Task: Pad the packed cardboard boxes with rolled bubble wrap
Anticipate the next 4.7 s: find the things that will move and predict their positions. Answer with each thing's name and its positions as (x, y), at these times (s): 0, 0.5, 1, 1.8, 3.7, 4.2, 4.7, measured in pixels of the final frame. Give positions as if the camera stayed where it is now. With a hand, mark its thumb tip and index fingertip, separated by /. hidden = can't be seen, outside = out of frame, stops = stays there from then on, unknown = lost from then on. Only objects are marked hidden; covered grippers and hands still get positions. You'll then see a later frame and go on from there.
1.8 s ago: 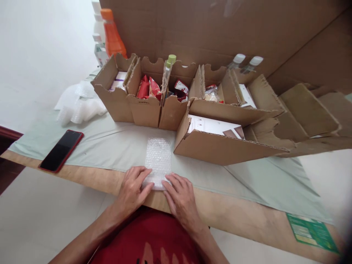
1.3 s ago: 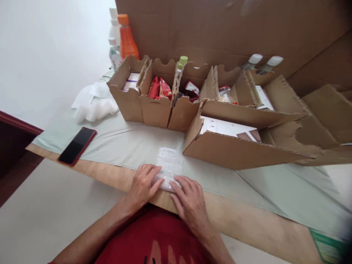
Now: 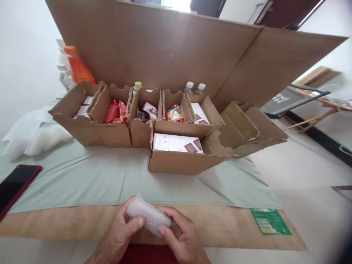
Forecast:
bubble wrap strip: (149, 215) (216, 147) (205, 143) (217, 164) (251, 137) (244, 118) (235, 111)
cardboard box holding a white carton: (184, 152) (184, 152) (184, 152) (182, 172) (238, 165) (228, 137) (224, 130)
left hand: (142, 216)/(144, 204) (150, 208)/(155, 200) (153, 213)/(159, 206) (149, 201)/(143, 177) (242, 251)/(259, 214) (237, 190)/(245, 173) (231, 177)/(238, 163)
right hand: (163, 229)/(157, 211) (228, 141)/(221, 140) (209, 139)/(204, 142) (205, 190)/(207, 186) (286, 160)/(253, 152) (256, 168)/(238, 163) (247, 165)/(231, 162)

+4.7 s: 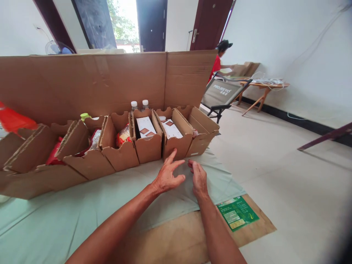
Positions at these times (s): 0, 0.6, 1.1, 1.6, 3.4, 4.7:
cardboard box holding a white carton: (147, 136) (146, 135) (180, 194) (163, 189) (124, 168) (124, 168)
bubble wrap strip: hidden hidden hidden hidden outside (117, 226)
left hand: (182, 178)/(186, 162) (152, 220)/(159, 204) (116, 224)/(122, 202) (127, 226)/(120, 193) outside (64, 223)/(70, 208)
right hand: (194, 161)/(187, 161) (153, 148)/(150, 137) (210, 221)/(206, 206) (180, 217)/(186, 201) (126, 224)/(130, 212) (168, 203)/(182, 186)

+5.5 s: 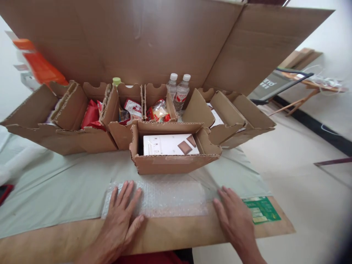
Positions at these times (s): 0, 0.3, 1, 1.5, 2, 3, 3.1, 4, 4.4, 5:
bubble wrap strip: (161, 199) (161, 196) (161, 196) (156, 197) (157, 200) (116, 224) (115, 210) (116, 192) (115, 201) (117, 208)
left hand: (139, 209)/(142, 188) (137, 173)/(120, 147) (142, 171)/(129, 147) (140, 208)/(146, 189) (112, 200)/(111, 194) outside/(110, 249) outside/(112, 238) (104, 211)/(108, 192) (103, 242)/(111, 224) (106, 240)/(112, 227)
right hand: (216, 198)/(216, 188) (214, 155)/(208, 139) (202, 139)/(201, 129) (162, 205)/(158, 190) (196, 186)/(196, 179) outside/(123, 257) (129, 254)/(120, 237) (135, 220)/(123, 217) (132, 226)/(122, 225) (132, 232)/(123, 228)

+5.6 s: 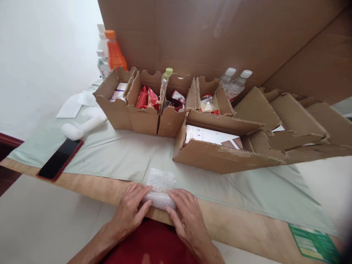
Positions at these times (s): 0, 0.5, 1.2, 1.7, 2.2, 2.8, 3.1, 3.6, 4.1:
cardboard box holding a white carton: (222, 145) (222, 145) (222, 145) (222, 145) (222, 145) (249, 168) (231, 144) (232, 172) (269, 184)
bubble wrap strip: (160, 192) (159, 191) (285, 206) (262, 145) (256, 145) (283, 175) (267, 151) (264, 179) hidden
left hand: (149, 198)/(155, 188) (154, 199)/(155, 187) (168, 207)/(170, 196) (165, 200)/(167, 196) unknown
right hand: (171, 206)/(167, 195) (165, 195)/(162, 187) (294, 197)/(285, 182) (268, 143)/(270, 147) (315, 149)/(308, 145) (264, 195)/(291, 172) (262, 190)/(299, 156) (257, 197)/(280, 174) (269, 228)/(293, 218)

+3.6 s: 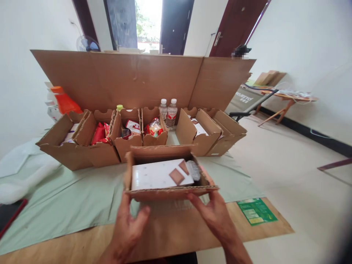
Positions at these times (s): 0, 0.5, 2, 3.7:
cardboard box holding a white carton: (166, 175) (198, 173) (174, 128) (174, 128)
cardboard box holding a snack bag: (154, 128) (154, 128) (154, 128) (202, 187)
left hand: (144, 197)/(135, 178) (181, 195)/(169, 171) (177, 162)/(177, 156) (165, 213)/(162, 186)
right hand: (187, 187)/(197, 164) (214, 209)/(225, 193) (192, 174)/(188, 172) (219, 223)/(221, 214)

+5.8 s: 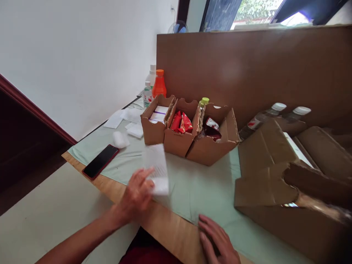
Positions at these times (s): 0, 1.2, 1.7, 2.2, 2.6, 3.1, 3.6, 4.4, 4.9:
bubble wrap strip: (156, 169) (235, 250) (221, 243) (217, 233) (217, 234) (224, 240) (217, 235) (218, 256) (216, 221)
left hand: (146, 188)/(153, 186) (197, 260)/(209, 253) (170, 207)/(167, 206) (164, 202)/(165, 186) (194, 228)/(202, 209) (184, 219)/(187, 202) (166, 204)/(166, 205) outside (193, 234)/(197, 209)
right hand: (205, 233)/(199, 222) outside outside outside/(301, 261) (203, 230)/(201, 210) outside outside outside outside

